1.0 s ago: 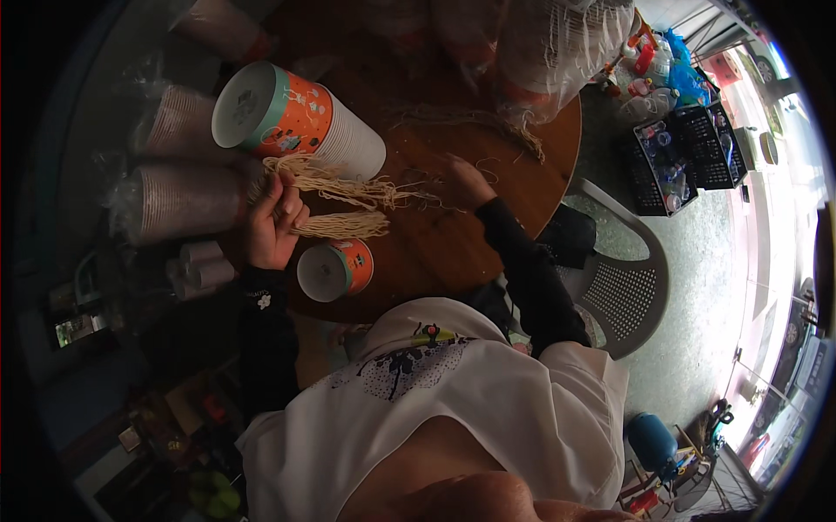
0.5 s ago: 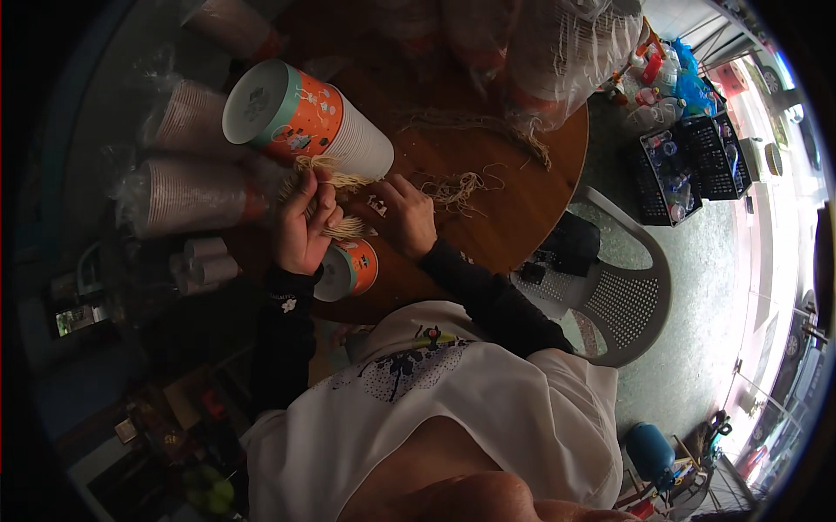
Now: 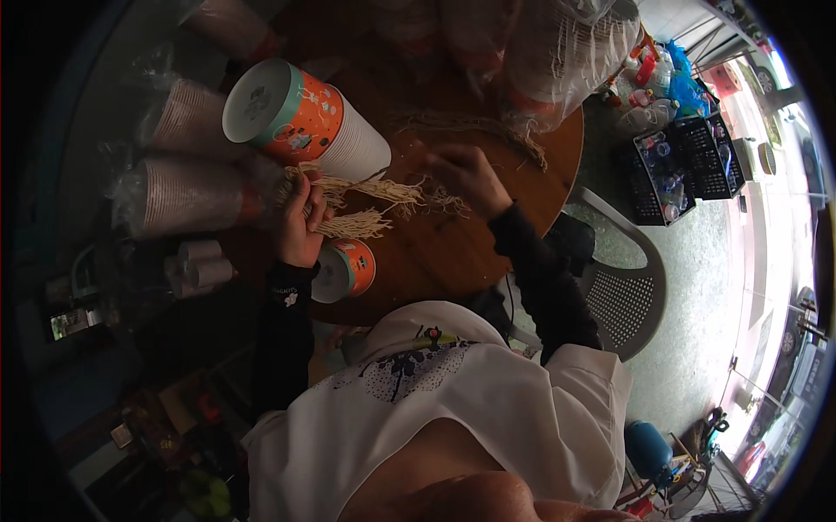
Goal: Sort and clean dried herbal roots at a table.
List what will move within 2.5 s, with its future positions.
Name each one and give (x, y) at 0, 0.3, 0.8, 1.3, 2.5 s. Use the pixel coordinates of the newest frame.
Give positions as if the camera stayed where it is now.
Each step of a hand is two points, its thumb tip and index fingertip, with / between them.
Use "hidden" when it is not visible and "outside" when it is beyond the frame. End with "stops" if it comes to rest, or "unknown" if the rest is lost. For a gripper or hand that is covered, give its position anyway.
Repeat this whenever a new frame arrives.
bunch of pale dried herbal roots: (330, 191) (331, 196) (338, 201) (330, 201) (413, 234)
left hand: (301, 176)/(321, 176) (301, 183)/(320, 183) (313, 188)/(335, 188) (297, 191)/(316, 190) (400, 202)/(411, 211)
right hand: (433, 158)/(425, 164) (445, 175)/(439, 180) (387, 195)/(382, 184) (498, 146)/(494, 146) (417, 185)/(404, 181)

